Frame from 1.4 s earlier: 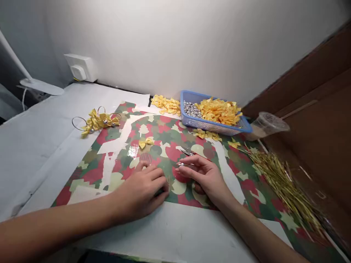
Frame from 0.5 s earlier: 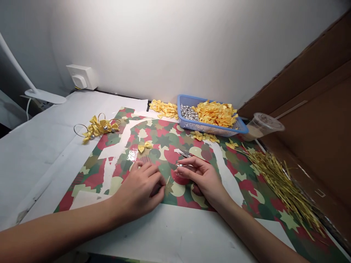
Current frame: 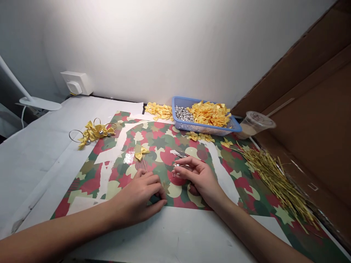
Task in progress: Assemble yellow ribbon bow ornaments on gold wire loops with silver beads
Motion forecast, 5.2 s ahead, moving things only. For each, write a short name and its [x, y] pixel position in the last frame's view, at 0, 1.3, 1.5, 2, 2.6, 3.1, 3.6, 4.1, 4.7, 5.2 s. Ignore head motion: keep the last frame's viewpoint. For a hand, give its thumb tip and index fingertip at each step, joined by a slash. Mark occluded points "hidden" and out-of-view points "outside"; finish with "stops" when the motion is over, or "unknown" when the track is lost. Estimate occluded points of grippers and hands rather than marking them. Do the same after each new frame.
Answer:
small silver bell bead: [176, 166] [177, 166] [177, 171] [164, 186] [167, 178] [170, 171] stops
needle with gold thread: hidden [158, 185] [160, 175] hidden hidden hidden [164, 180] [168, 184] [167, 189] [160, 170]
left hand: [161, 196]/[161, 201] [160, 180]/[154, 175] [159, 175]/[153, 174] [158, 173]/[154, 177] [154, 174]/[156, 174] [152, 170]/[151, 169] [158, 172]/[153, 178] [151, 167]/[154, 158] [159, 186]/[159, 194] [151, 170]/[150, 176]
right hand: [175, 166]/[177, 164] [177, 167]/[176, 165] [172, 174]/[172, 173] [163, 190]/[151, 182] [162, 184]/[158, 170] [159, 192]/[156, 182] [172, 181]/[169, 188] [176, 184]/[174, 188] [172, 193]/[169, 183] [171, 174]/[168, 172]

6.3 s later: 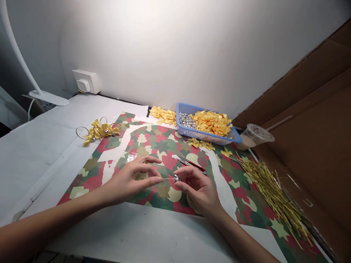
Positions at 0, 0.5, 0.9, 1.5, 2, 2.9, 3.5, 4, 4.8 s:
small silver bell bead: [176, 178] [170, 187] [158, 185] [158, 183] [151, 181] hidden hidden hidden [149, 181]
yellow ribbon bow: [149, 158] [149, 158] [149, 158] [147, 171] [146, 184] [161, 189] [156, 190] [148, 200] [147, 174]
needle with gold thread: [168, 178] [172, 188] [177, 183] [201, 168] [206, 131] [196, 147] [283, 115] [303, 105] [264, 99]
left hand: [163, 178]/[159, 187] [166, 188]/[165, 197] [154, 163]/[155, 166] [145, 164]/[146, 167] [146, 166]/[151, 167] [156, 190]/[148, 196] [159, 190]/[160, 186] [163, 205]/[151, 204] [149, 189]/[154, 177]
right hand: [174, 181]/[173, 177] [176, 192]/[172, 189] [184, 186]/[180, 187] [209, 165]/[210, 166] [227, 121]/[226, 124] [210, 139]/[203, 140] [271, 107]/[257, 121] [322, 83]/[321, 94] [275, 90]/[281, 94]

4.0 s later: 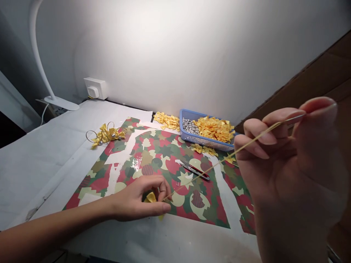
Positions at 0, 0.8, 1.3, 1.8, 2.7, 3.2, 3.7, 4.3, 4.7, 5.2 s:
small silver bell bead: hidden [156, 183] [162, 177] [164, 178] hidden hidden hidden hidden hidden hidden
yellow ribbon bow: [155, 200] [153, 176] [161, 173] [165, 174] [166, 170] [166, 170] [166, 171] [166, 173] [167, 174] [166, 170]
needle with gold thread: [294, 118] [262, 110] [266, 112] [293, 113] [166, 176] [166, 175] [166, 176] [167, 177] [167, 179] [166, 174]
left hand: [168, 207]/[157, 205] [155, 191]/[160, 179] [165, 174]/[173, 171] [163, 174]/[171, 171] [167, 172]/[163, 168] [168, 173]/[161, 167] [164, 175]/[157, 171] [159, 175]/[149, 178] [159, 177]/[149, 182] [157, 173]/[146, 179]
right hand: [308, 100]/[307, 110] [271, 103]/[276, 106] [275, 101]/[283, 107] [298, 96]/[316, 99] [166, 178]/[166, 180] [167, 178]/[167, 181] [167, 179]/[168, 183] [167, 178]/[170, 185] [167, 178]/[169, 184] [167, 181]/[167, 186]

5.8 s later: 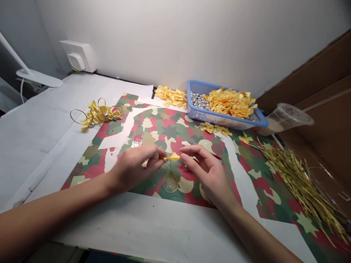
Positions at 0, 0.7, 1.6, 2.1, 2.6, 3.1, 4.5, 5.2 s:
small silver bell bead: hidden hidden [171, 169] [173, 170] [177, 174] [170, 165] [174, 165] [177, 180]
yellow ribbon bow: [172, 158] [174, 167] [173, 166] [173, 166] [176, 169] [169, 159] [174, 159] [178, 174]
needle with gold thread: [171, 150] [186, 147] [250, 123] [255, 121] [251, 125] [199, 136] hidden hidden
left hand: [161, 158]/[148, 170] [161, 162]/[148, 176] [164, 160]/[150, 171] [163, 163]/[148, 172] [170, 165]/[147, 167] [167, 158]/[143, 158] [171, 160]/[144, 161] [178, 173]/[155, 167]
right hand: [182, 154]/[180, 153] [190, 144]/[188, 148] [251, 116]/[251, 125] [255, 117]/[257, 123] [253, 116]/[255, 126] [201, 143]/[198, 146] [179, 166]/[172, 155] [183, 171]/[179, 176]

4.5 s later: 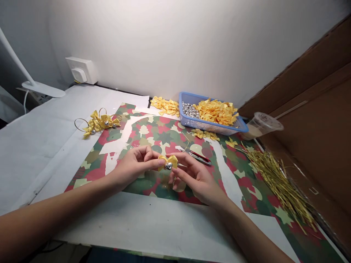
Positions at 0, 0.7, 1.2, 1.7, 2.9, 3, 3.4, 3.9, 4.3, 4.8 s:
small silver bell bead: [169, 166] [171, 178] [164, 176] hidden [163, 164] [165, 175] [161, 171] stops
yellow ribbon bow: [168, 161] [172, 173] [167, 172] [170, 167] [167, 162] [170, 174] [164, 169] stops
gold wire strand: hidden hidden hidden hidden hidden hidden hidden [252, 154] [305, 134] [153, 164]
left hand: [166, 162]/[143, 163] [171, 172]/[152, 168] [172, 185]/[167, 164] [165, 171]/[168, 172] [162, 161]/[157, 165] [164, 167]/[156, 173] [158, 161]/[149, 164] [157, 154]/[141, 160] [156, 148]/[149, 155] [161, 159]/[158, 166]
right hand: [173, 167]/[167, 158] [176, 170]/[173, 177] [170, 173]/[172, 178] [171, 170]/[173, 176] [179, 154]/[179, 149] [187, 145]/[186, 141] [225, 137]/[220, 138] [235, 139]/[235, 133] [304, 97]/[290, 99] [167, 163]/[154, 163]

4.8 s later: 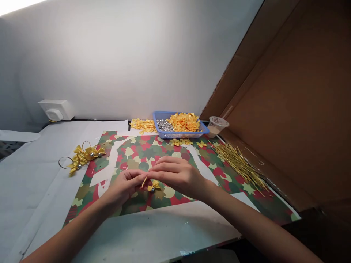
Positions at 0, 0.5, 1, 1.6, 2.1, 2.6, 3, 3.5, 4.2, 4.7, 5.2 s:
gold wire strand: [145, 181] [150, 177] [158, 168] [166, 187] [160, 195] [160, 189] [160, 189] [162, 188] [159, 191] [161, 191] [163, 198]
left hand: [150, 175]/[150, 183] [153, 178]/[149, 184] [152, 174]/[149, 181] [155, 180]/[152, 183] [160, 185]/[157, 186] [160, 183]/[159, 185] [159, 183]/[159, 185] [158, 181]/[159, 186] [159, 185]/[158, 189] [162, 191]/[160, 196] [165, 198]/[161, 201]
right hand: [155, 177]/[145, 180] [159, 176]/[145, 177] [168, 163]/[166, 165] [167, 169]/[168, 167] [162, 179]/[164, 178] [160, 179]/[160, 179] [160, 180]/[162, 179] [159, 179]/[162, 179] [161, 179]/[161, 179] [162, 185]/[160, 182] [164, 193]/[163, 191]

